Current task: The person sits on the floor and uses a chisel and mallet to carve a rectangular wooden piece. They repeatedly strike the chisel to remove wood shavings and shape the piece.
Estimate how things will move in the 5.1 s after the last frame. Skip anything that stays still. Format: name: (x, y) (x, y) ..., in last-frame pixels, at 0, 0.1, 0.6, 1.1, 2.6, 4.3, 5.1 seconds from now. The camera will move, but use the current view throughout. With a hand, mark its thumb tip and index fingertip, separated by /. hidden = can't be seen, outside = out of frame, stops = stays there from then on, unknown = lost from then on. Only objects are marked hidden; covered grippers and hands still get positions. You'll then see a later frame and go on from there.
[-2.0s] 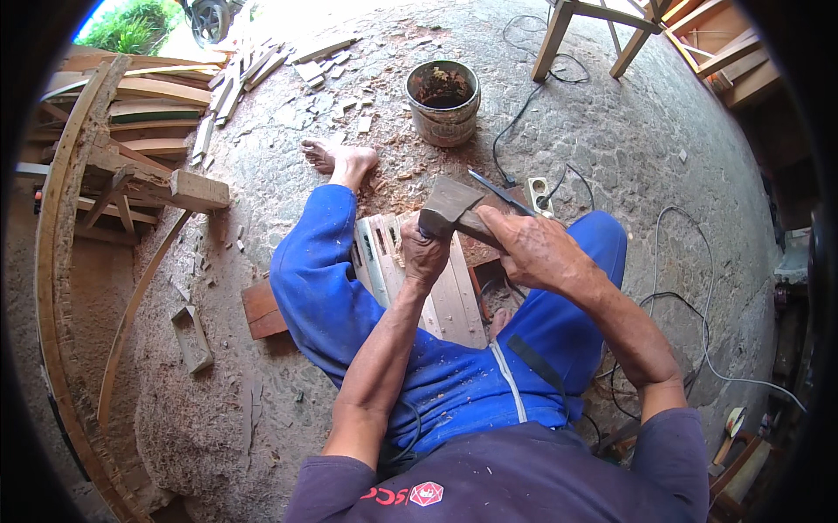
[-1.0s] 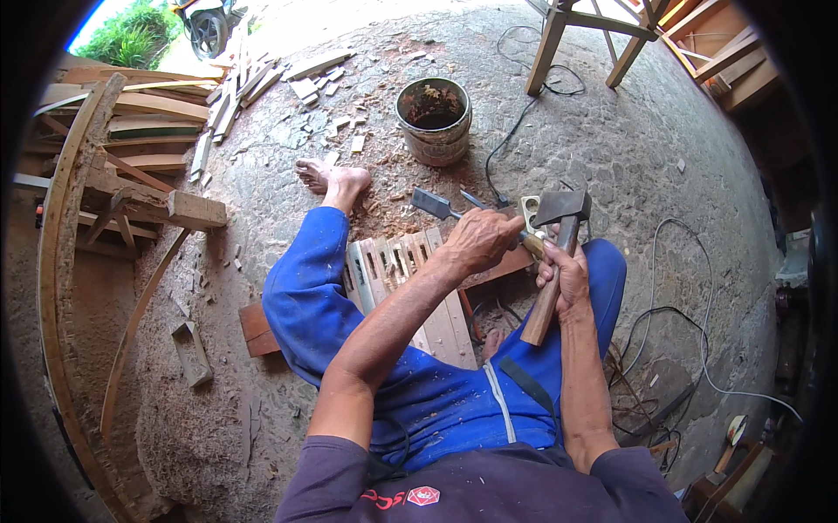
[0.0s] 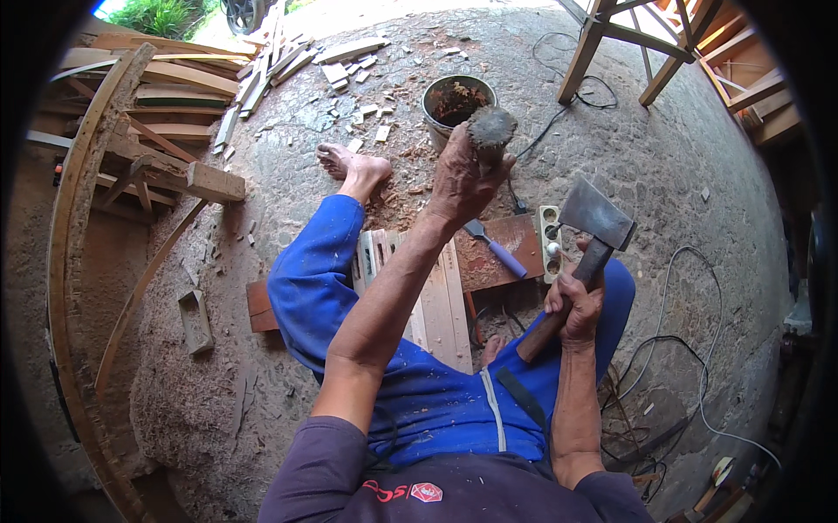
hatchet with wooden handle: (585, 261) (572, 261) (553, 261) (555, 262) (454, 257) (511, 281) (448, 201)
chisel with mushroomed wooden handle: (487, 141) (411, 153) (362, 237) (373, 233) (387, 297) (369, 278) (414, 219)
left hand: (507, 165)/(494, 142) (463, 160)/(447, 145) (441, 193)/(429, 199) (433, 198)/(424, 204) (464, 236)/(455, 230) (438, 238)/(425, 238) (436, 179)/(428, 167)
right hand: (564, 274)/(574, 241) (555, 271)/(563, 239) (540, 263)/(544, 238) (542, 264)/(549, 238) (499, 291)/(480, 239) (492, 291)/(499, 269) (469, 247)/(453, 200)

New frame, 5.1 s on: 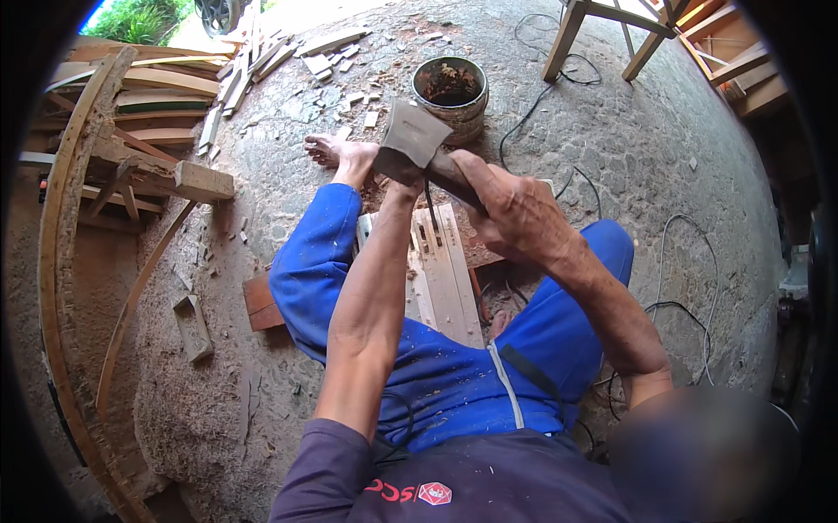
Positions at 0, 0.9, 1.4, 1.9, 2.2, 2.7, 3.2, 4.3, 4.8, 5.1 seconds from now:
hatchet with wooden handle: (443, 165) (408, 100) (407, 93) (455, 124) (510, 206) (511, 206) (514, 213) (449, 280) (507, 164) (514, 245)
chisel with mushroomed wooden handle: (416, 180) (395, 151) (395, 150) (403, 145) (412, 169) (392, 156) (403, 161) (274, 143) (324, 177) (362, 183)
left hand: (422, 150)/(412, 139) (410, 123)/(408, 124) (407, 124)/(408, 129) (416, 138)/(398, 135) (412, 133)/(410, 138) (403, 139)/(403, 147) (407, 134)/(408, 139) (291, 105)/(289, 111) (345, 144)/(329, 143) (394, 154)/(377, 156)
right hand: (468, 210)/(448, 163) (452, 127)/(434, 103) (452, 111)/(430, 93) (467, 160)/(456, 129) (492, 220)/(497, 189) (500, 221)/(504, 200) (496, 226)/(506, 202) (474, 304)/(465, 285) (487, 177)/(494, 164) (500, 251)/(501, 234)

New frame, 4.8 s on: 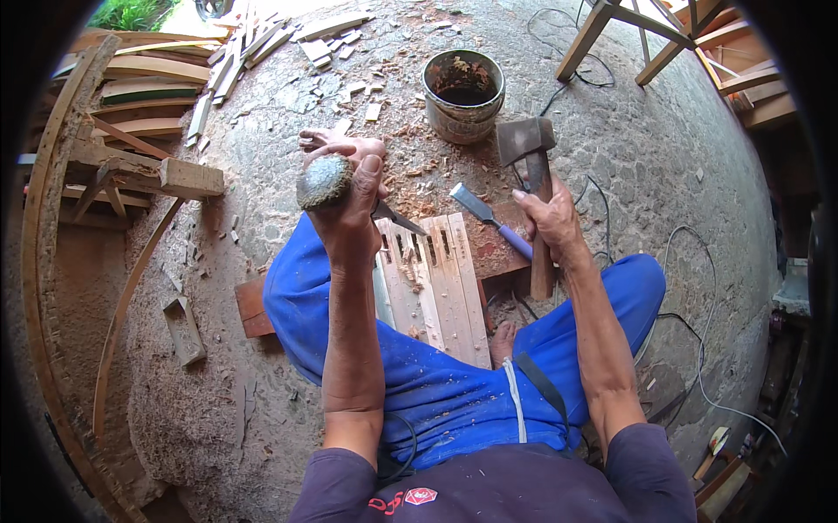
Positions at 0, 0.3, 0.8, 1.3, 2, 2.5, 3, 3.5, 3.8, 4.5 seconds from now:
hatchet with wooden handle: (537, 183) (537, 269) (513, 275) (510, 275) (507, 275) (568, 248) (513, 242) (511, 246) (550, 266) (541, 276)
chisel with mushroomed wooden handle: (347, 194) (389, 202) (445, 208) (448, 223) (447, 219) (481, 220) (457, 248) (452, 246) (422, 240) (458, 200)
left hand: (372, 158)/(354, 155) (428, 173)/(407, 172) (489, 192)/(465, 192) (486, 203)/(472, 209) (495, 203)/(474, 205) (511, 208)/(493, 207) (505, 211)/(494, 197) (499, 218)/(486, 209) (472, 221)/(459, 230) (497, 178)/(479, 188)
right hand: (516, 196)/(522, 181) (523, 275)/(525, 255) (498, 280)/(503, 271) (491, 274)/(498, 268) (489, 273)/(497, 268) (540, 281)/(554, 229) (541, 286)/(531, 226) (564, 271)/(556, 218) (535, 299)/(541, 246) (527, 281)/(533, 267)

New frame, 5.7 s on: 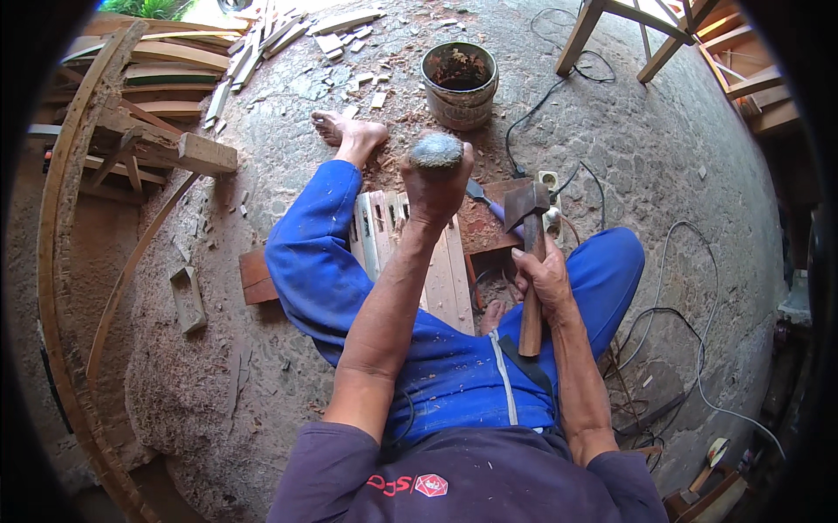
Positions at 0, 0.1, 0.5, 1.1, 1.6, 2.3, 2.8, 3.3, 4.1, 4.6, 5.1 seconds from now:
hatchet with wooden handle: (533, 246) (531, 242) (532, 131) (572, 20) (510, 176) (546, 208) (541, 213) (534, 211) (458, 98) (563, 28) (535, 24)
chisel with mushroomed wooden handle: (436, 163) (439, 162) (436, 148) (427, 128) (458, 298) (434, 155) (431, 158) (421, 157) (431, 148) (428, 131) (425, 122)
left hand: (461, 148)/(446, 158) (471, 148)/(456, 156) (469, 136)/(459, 141) (459, 118)/(454, 127) (495, 276)/(478, 270) (470, 138)/(453, 145) (470, 147)/(454, 148) (468, 149)/(451, 148) (467, 136)/(453, 126) (460, 120)/(455, 126) (456, 111)/(455, 116)
right hand: (515, 252)/(520, 241) (514, 253)/(519, 236) (530, 186)/(541, 108) (502, 37)/outside (517, 217)/(513, 157) (523, 242)/(534, 189) (520, 248)/(528, 197) (513, 242)/(521, 194) (513, 157)/(486, 98) (508, 44)/outside (521, 53)/(505, 2)

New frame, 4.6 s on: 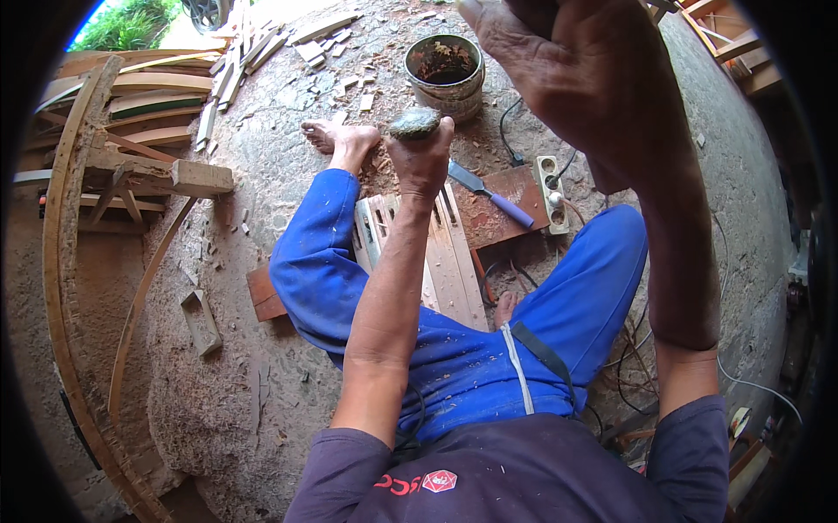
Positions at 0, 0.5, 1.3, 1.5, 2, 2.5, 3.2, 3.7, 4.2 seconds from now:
hatchet with wooden handle: (543, 20) (512, 18) (550, 9) (437, 119) (490, 233) (527, 182) (536, 185) (480, 197) hidden
chisel with mushroomed wooden handle: (416, 137) (413, 128) (433, 120) (416, 149) (442, 303) (394, 202) (440, 184) (433, 198) (454, 182)
left hand: (447, 122)/(443, 128) (442, 113)/(442, 118) (445, 110)/(444, 115) (446, 124)/(439, 118) (471, 280)/(456, 282) (428, 181)/(411, 181) (472, 172)/(454, 174) (477, 181)/(468, 164) (485, 181)/(471, 176)
right hand: (486, 44)/outside (501, 52)/outside outside (482, 129)/(455, 100) (523, 247)/(511, 234) (517, 198)/(521, 175) (522, 200)/(523, 170) (519, 239)/(499, 173) unknown

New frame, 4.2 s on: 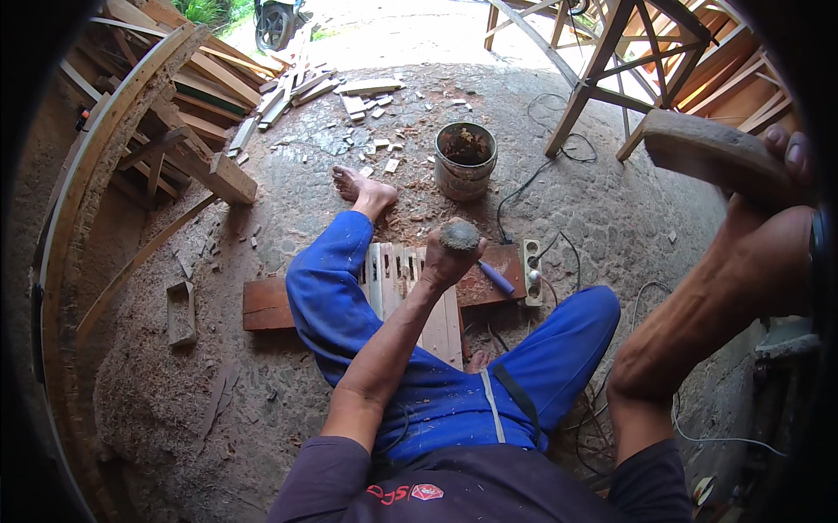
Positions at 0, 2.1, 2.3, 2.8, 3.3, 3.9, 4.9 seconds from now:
hatchet with wooden handle: (720, 157) (482, 310) (483, 311) (484, 307) (528, 244) (502, 152) (591, 148)
chisel with mushroomed wooden handle: (457, 242) (441, 224) (441, 223) (452, 216) (445, 212) (440, 216) (430, 209)
left hand: (481, 245)/(471, 239) (474, 214)/(458, 216) (474, 212)/(458, 216) (478, 207)/(465, 209) (473, 204)/(463, 208) (467, 207)/(457, 206) (463, 201)/(456, 206)
right hand: (749, 163)/(751, 140) (469, 311)/(475, 307) (469, 312)/(475, 307) (471, 306)/(476, 301) (508, 270)/(518, 236) (505, 199)/(506, 138) (557, 163)/(562, 103)

